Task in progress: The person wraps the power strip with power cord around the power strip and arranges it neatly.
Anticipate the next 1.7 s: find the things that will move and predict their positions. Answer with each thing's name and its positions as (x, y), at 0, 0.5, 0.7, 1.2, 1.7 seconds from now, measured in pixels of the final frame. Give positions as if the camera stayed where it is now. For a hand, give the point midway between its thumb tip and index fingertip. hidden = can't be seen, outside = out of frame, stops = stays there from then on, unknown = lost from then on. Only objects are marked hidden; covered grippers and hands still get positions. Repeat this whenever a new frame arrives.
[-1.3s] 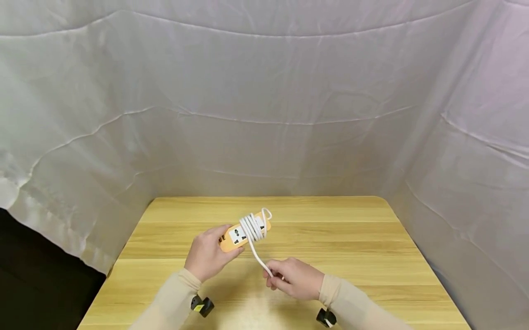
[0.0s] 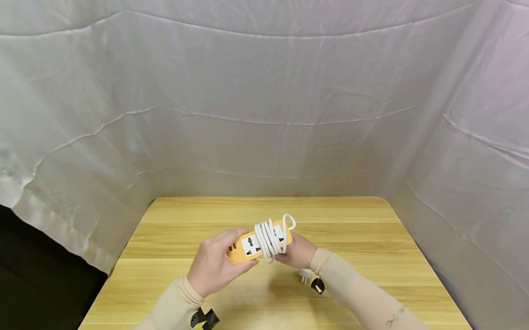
orange power strip with white cord: (260, 243) (267, 252) (273, 263) (277, 275) (278, 282)
left hand: (255, 248) (262, 258) (266, 267) (269, 275) (270, 281)

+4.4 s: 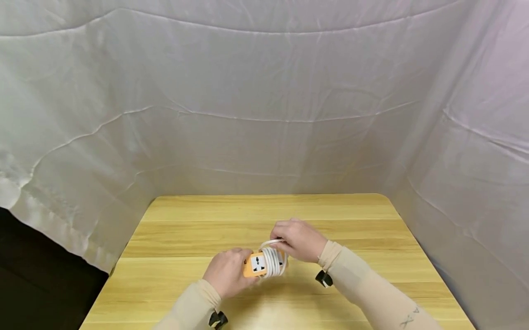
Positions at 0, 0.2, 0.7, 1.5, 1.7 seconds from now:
orange power strip with white cord: (264, 263) (264, 260) (258, 250) (254, 234) (252, 233)
left hand: (257, 269) (257, 267) (254, 257) (251, 242) (250, 241)
right hand: (273, 245) (272, 246) (269, 249) (265, 260) (265, 264)

